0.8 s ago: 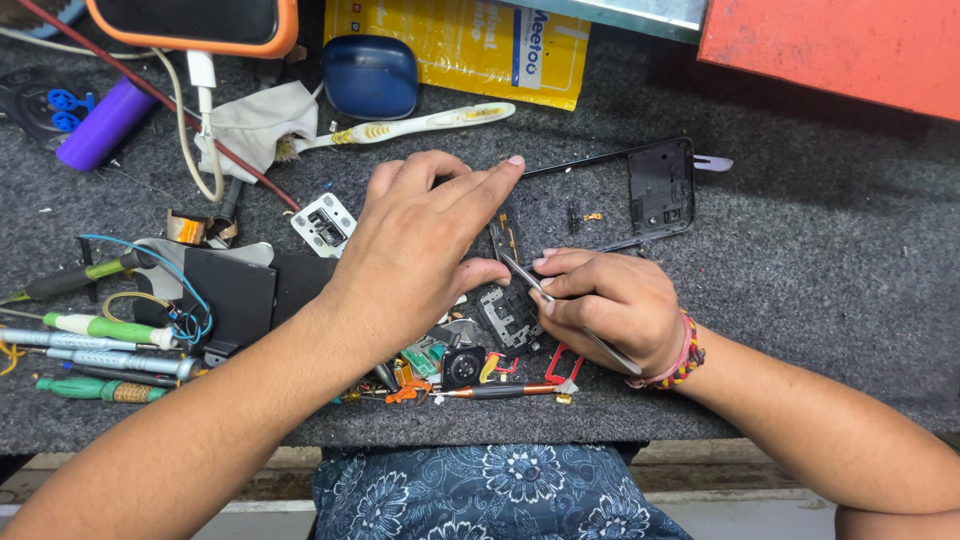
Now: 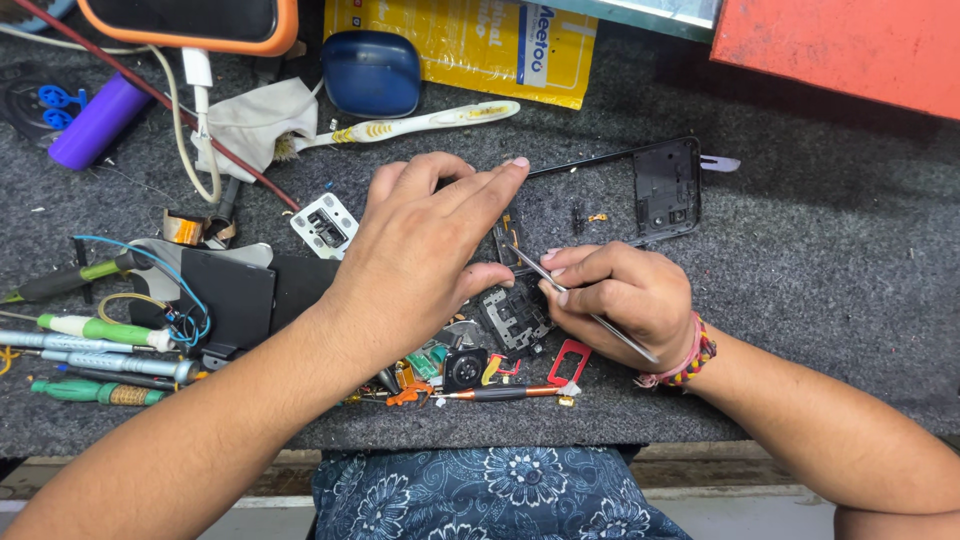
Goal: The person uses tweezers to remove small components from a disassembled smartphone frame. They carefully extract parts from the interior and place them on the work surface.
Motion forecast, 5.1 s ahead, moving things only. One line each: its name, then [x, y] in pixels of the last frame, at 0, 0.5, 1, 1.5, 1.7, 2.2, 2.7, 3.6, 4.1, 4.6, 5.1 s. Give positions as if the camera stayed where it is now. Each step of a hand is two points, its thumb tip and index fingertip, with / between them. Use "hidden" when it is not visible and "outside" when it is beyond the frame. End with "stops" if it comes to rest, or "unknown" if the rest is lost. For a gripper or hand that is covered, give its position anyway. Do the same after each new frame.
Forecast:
silver metal tweezers: [585, 306] [585, 305] [577, 304] [579, 306] [571, 307] [572, 298] [569, 295] [724, 271] [768, 228] [833, 213] [782, 193]
black smartphone frame: [593, 207] [591, 208] [587, 205] [590, 206] [587, 204] [585, 204] [583, 203] [601, 235] [605, 220] [674, 250] [674, 250]
left hand: [508, 283]/[522, 161] [506, 282]/[518, 161] [507, 280]/[517, 158] [506, 283]/[516, 158] [506, 281]/[515, 157] [506, 281]/[516, 160] [506, 280]/[515, 162] [510, 283]/[545, 158] [502, 227]/[530, 184] [508, 255]/[528, 215] [508, 252]/[525, 215]
right hand: [541, 296]/[570, 301] [543, 296]/[569, 299] [538, 299]/[556, 297] [539, 292]/[566, 300] [535, 296]/[554, 299] [537, 295]/[558, 292] [534, 290]/[553, 290] [673, 277]/[700, 269] [772, 205]/[719, 209] [736, 199]/[753, 184] [739, 188]/[722, 171]

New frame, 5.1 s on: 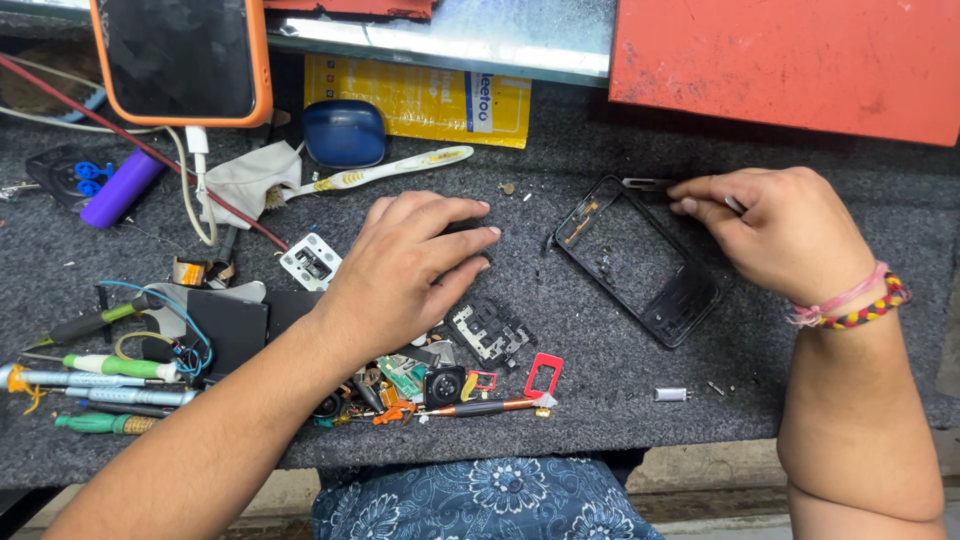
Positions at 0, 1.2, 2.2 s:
silver metal tweezers: [732, 204] [685, 243] [648, 245]
black smartphone frame: [639, 261] [548, 259] [552, 289]
left hand: [480, 272]/[492, 238] [535, 350]/[528, 218] [529, 340]/[509, 213]
right hand: [693, 202]/[676, 188] [739, 175]/[674, 242] [588, 231]/[600, 223]

